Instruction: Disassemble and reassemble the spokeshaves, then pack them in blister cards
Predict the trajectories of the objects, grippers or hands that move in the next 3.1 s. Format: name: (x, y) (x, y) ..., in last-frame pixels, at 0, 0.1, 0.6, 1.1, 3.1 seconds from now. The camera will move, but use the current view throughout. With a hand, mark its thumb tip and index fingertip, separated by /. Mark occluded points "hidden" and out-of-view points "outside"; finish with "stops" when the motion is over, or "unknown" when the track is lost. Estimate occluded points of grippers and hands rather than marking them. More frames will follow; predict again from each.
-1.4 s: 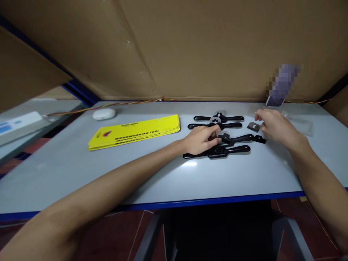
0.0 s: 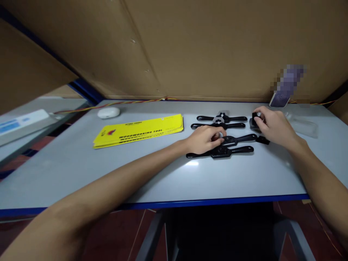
black spokeshave: (228, 141) (228, 141) (228, 141) (228, 140) (222, 144)
left hand: (222, 140)/(223, 139) (222, 140)/(223, 139) (222, 139)/(223, 139) (222, 140)/(223, 139) (236, 225)/(226, 228)
right hand: (257, 118)/(253, 113) (258, 117)/(254, 113) (260, 116)/(260, 117) (260, 117)/(255, 115) (261, 142)/(257, 137)

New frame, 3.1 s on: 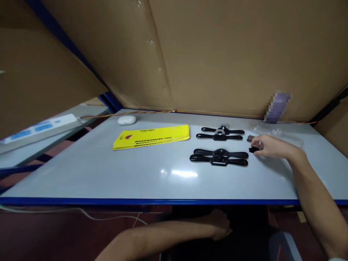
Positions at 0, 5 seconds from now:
right hand: (255, 153)/(251, 149) (230, 146)/(224, 142)

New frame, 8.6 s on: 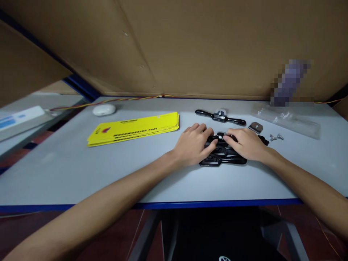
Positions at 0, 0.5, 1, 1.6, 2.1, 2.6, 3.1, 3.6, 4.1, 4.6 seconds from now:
left hand: (216, 140)/(211, 138) (213, 137)/(212, 139) (211, 136)/(214, 135) (215, 139)/(213, 136) (216, 140)/(214, 134) (214, 139)/(218, 132) (215, 140)/(218, 134) (215, 140)/(218, 133) (215, 140)/(216, 134) (216, 140)/(221, 129)
right hand: (224, 137)/(228, 144) (222, 143)/(229, 144) (226, 131)/(230, 144) (224, 138)/(227, 143) (227, 142)/(226, 141) (229, 135)/(225, 130) (230, 135)/(226, 136) (225, 140)/(218, 136) (226, 137)/(220, 134) (226, 137)/(220, 131)

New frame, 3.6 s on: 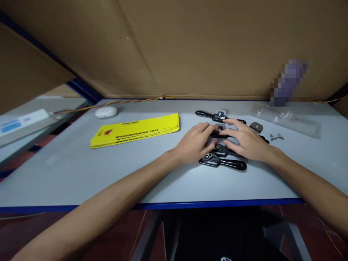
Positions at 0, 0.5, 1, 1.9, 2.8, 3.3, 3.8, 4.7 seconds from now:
left hand: (216, 140)/(218, 133) (215, 140)/(216, 135) (216, 141)/(222, 129) (216, 140)/(220, 130) (215, 140)/(218, 132) (214, 140)/(220, 134) (215, 140)/(214, 138) (215, 140)/(214, 140)
right hand: (225, 140)/(218, 136) (226, 138)/(221, 134) (227, 137)/(220, 131) (228, 136)/(220, 127) (227, 137)/(221, 134) (227, 137)/(219, 133) (225, 140)/(215, 138) (256, 115)/(262, 128)

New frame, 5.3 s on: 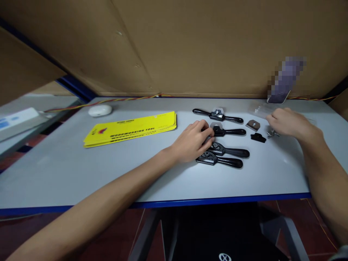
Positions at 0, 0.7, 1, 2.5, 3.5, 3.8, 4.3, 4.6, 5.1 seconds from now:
black spokeshave: (218, 131) (218, 131) (218, 131) (221, 134) (221, 134) (219, 133) (219, 135) (218, 134) (220, 139)
black cap iron: (218, 130) (218, 130) (218, 130) hidden (257, 130) hidden hidden hidden hidden
left hand: (212, 138)/(211, 139) (213, 138)/(212, 139) (213, 138)/(212, 140) (213, 140)/(214, 142) (212, 139)/(214, 140) (214, 138)/(219, 133) (222, 154)/(221, 131) (222, 158)/(220, 135) (222, 150)/(223, 137)
right hand: (263, 117)/(276, 126) (226, 132)/(227, 136) (225, 134)/(218, 129) unknown

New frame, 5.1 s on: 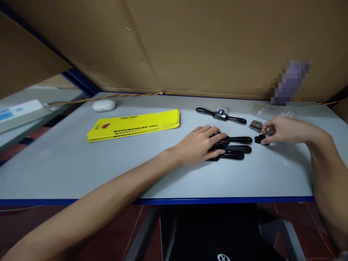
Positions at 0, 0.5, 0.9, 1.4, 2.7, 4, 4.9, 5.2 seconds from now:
left hand: (224, 151)/(226, 137) (224, 150)/(225, 137) (224, 151)/(224, 136) (225, 151)/(224, 136) (225, 151)/(225, 137) (225, 151)/(225, 136) (224, 149)/(225, 137) (213, 127)/(215, 124)
right hand: (261, 143)/(264, 137) (258, 143)/(261, 140) (258, 146)/(260, 140) (258, 146)/(262, 140) (257, 147)/(253, 142) (257, 142)/(254, 140) (256, 127)/(254, 126) (256, 127)/(254, 126)

